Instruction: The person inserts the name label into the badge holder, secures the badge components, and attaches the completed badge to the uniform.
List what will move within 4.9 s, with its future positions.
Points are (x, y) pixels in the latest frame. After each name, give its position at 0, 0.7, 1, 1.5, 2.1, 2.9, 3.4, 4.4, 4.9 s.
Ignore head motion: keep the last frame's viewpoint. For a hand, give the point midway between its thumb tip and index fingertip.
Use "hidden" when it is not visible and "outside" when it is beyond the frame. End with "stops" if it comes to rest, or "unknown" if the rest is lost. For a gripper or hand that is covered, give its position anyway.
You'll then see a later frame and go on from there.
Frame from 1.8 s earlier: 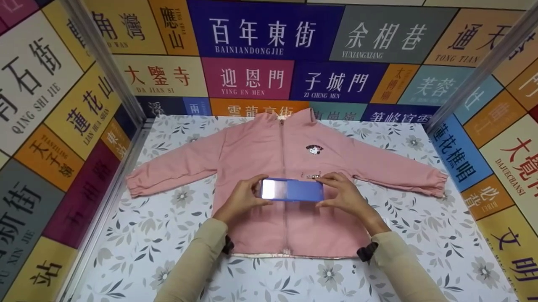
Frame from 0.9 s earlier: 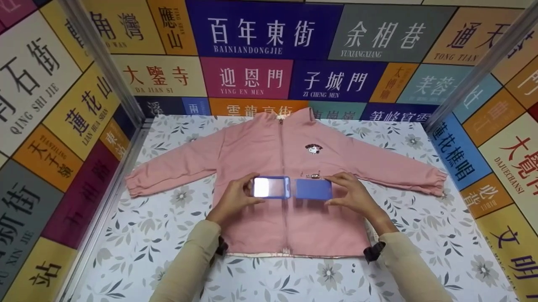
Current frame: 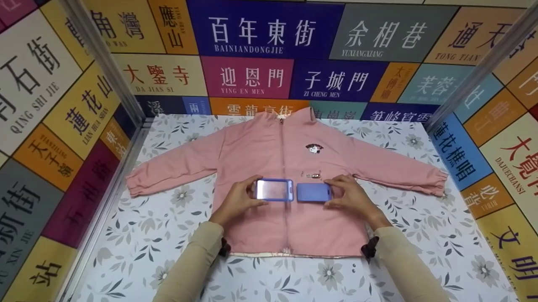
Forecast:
right hand: (329, 190) (328, 190) (328, 191) (328, 191) (347, 165) (382, 205) (388, 214) (388, 212) (390, 209)

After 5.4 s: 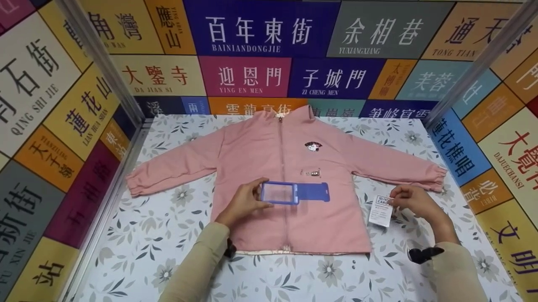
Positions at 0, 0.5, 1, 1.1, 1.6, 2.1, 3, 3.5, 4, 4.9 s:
white printed name card: (382, 211) (365, 193) (331, 186) (325, 185) (310, 186) (305, 187) (295, 187) (291, 186) (288, 186) (281, 187)
right hand: (394, 195) (377, 183) (347, 178) (342, 178) (325, 180) (319, 182) (309, 183) (305, 182) (303, 181) (325, 181)

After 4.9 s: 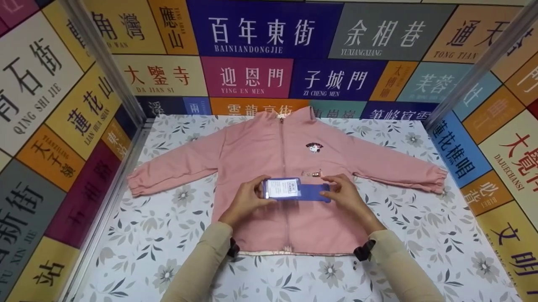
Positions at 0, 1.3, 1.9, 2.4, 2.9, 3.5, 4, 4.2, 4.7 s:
solid blue badge holder back cover: (314, 192) (316, 189) (313, 183) (311, 188) (310, 190) (308, 190) (300, 190) (298, 190) (293, 190)
white printed name card: (283, 188) (278, 189) (279, 189) (279, 189) (279, 189) (278, 189) (275, 190) stops
right hand: (326, 182) (333, 186) (330, 180) (328, 184) (327, 186) (325, 186) (317, 186) (315, 186) (309, 187)

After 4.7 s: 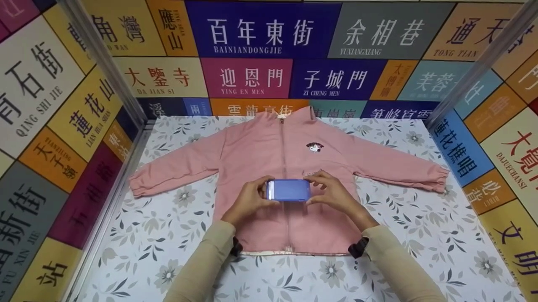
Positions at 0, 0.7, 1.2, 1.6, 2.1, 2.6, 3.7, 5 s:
white printed name card: (272, 190) hidden hidden hidden hidden hidden (291, 185) (287, 184)
right hand: (310, 186) (306, 185) (307, 187) (307, 186) (307, 180) (312, 173) (309, 163) (324, 160)

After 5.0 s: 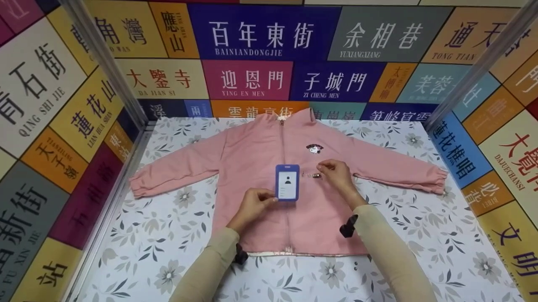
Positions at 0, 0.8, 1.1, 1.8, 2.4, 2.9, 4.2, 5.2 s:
metal badge clip with clear strap: (314, 175) (314, 175) (315, 172) (318, 163) (313, 161) (306, 157) (298, 162) (294, 164)
left hand: (283, 194) (283, 195) (282, 195) (282, 194) (283, 195) (284, 195) (285, 196) (297, 173)
right hand: (324, 161) (323, 173) (325, 171) (325, 157) (322, 154) (312, 150) (303, 157) (299, 159)

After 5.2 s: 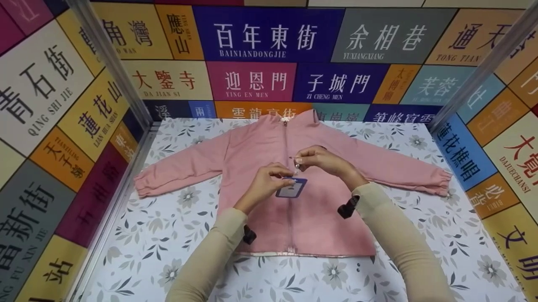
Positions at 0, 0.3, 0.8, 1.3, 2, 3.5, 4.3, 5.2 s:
blue badge holder frame with clear window: (292, 188) (291, 188) (290, 188) (287, 190) (288, 190) (283, 194) (276, 195) (264, 191)
white printed name card: (291, 190) (290, 190) (289, 189) (286, 192) (287, 192) (283, 195) (276, 197) (264, 192)
metal badge clip with clear strap: (298, 164) (296, 164) (295, 164) (293, 164) (293, 164) (286, 165) (276, 165) (264, 163)
left hand: (300, 174) (302, 169) (301, 168) (299, 169) (299, 169) (293, 170) (283, 171) (264, 167)
right hand: (302, 160) (299, 159) (299, 158) (298, 159) (298, 159) (290, 159) (279, 157) (267, 155)

